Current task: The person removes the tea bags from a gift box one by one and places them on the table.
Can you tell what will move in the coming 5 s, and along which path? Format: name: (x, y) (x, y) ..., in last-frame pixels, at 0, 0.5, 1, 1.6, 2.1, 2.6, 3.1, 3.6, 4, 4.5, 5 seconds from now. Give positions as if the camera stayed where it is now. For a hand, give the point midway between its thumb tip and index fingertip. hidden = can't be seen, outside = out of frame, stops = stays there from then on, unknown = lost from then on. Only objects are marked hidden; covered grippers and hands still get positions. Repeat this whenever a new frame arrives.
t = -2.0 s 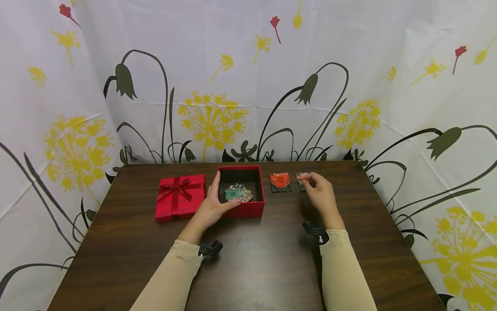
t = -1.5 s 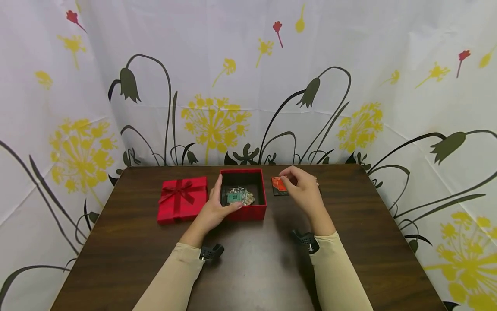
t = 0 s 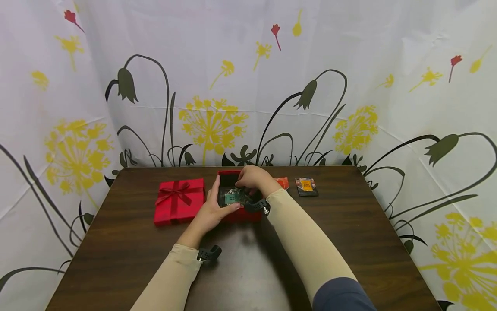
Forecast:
teal-label tea bag: (232, 198) (232, 198) (231, 200) (230, 199) (231, 198) (232, 189) (235, 178) (246, 167) (262, 167) (320, 162) (355, 157)
right hand: (227, 185) (227, 189) (227, 193) (228, 198) (228, 196) (222, 182) (229, 178) (237, 169) (254, 171) (306, 167) (342, 162)

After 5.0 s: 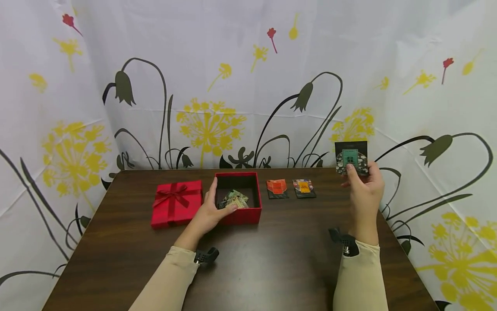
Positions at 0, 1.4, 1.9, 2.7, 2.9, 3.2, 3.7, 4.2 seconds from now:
teal-label tea bag: (351, 158) (328, 193) (329, 191) (328, 188) (328, 188) (329, 188) (328, 188) hidden
right hand: (338, 163) (320, 192) (321, 191) (313, 192) (313, 192) (312, 192) (314, 189) (300, 181)

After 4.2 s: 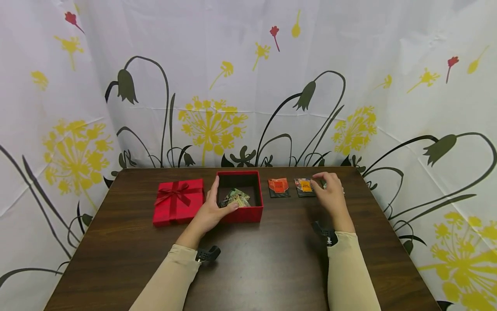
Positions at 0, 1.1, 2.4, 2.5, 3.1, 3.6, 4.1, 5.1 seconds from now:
pale yellow-label tea bag: (238, 200) (238, 200) (230, 199) (229, 200) (229, 202) (233, 199) (234, 193) (241, 183)
right hand: (302, 180) (231, 182) (225, 192) (226, 194) (225, 198) (224, 193) (223, 183) (232, 173)

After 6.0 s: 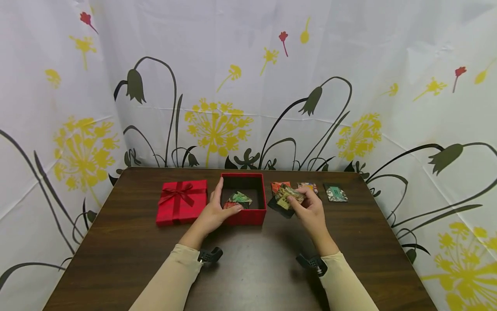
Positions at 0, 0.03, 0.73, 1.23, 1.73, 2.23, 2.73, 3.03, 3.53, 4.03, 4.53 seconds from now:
pale yellow-label tea bag: (286, 201) (287, 202) (287, 221) stops
right hand: (280, 194) (281, 196) (280, 213) (277, 214) (277, 218) (276, 218) (276, 216) (278, 214) (288, 207) (283, 188) (248, 176)

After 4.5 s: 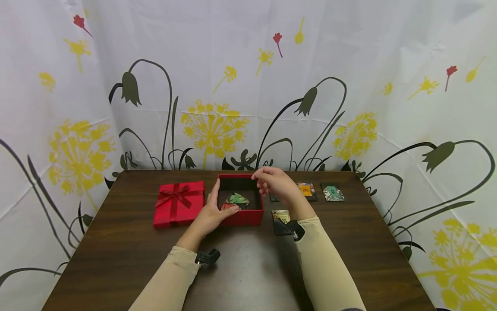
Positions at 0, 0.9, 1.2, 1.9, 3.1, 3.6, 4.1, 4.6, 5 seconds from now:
red-label tea bag: (228, 206) (228, 206) (228, 205) (226, 202) (228, 186) (238, 174) (261, 184) (301, 192) (314, 208)
right hand: (244, 176) (217, 195) (219, 196) (220, 200) (218, 182) (231, 173) (254, 174) (293, 183) (308, 198)

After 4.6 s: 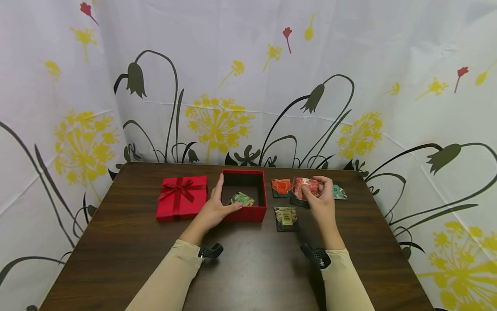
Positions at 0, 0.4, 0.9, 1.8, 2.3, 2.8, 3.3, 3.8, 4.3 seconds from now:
red-label tea bag: (305, 190) (318, 206) (317, 217) stops
right hand: (297, 181) (311, 196) (310, 205) (303, 213) (302, 215) (303, 213) (309, 209) (320, 203) (301, 188)

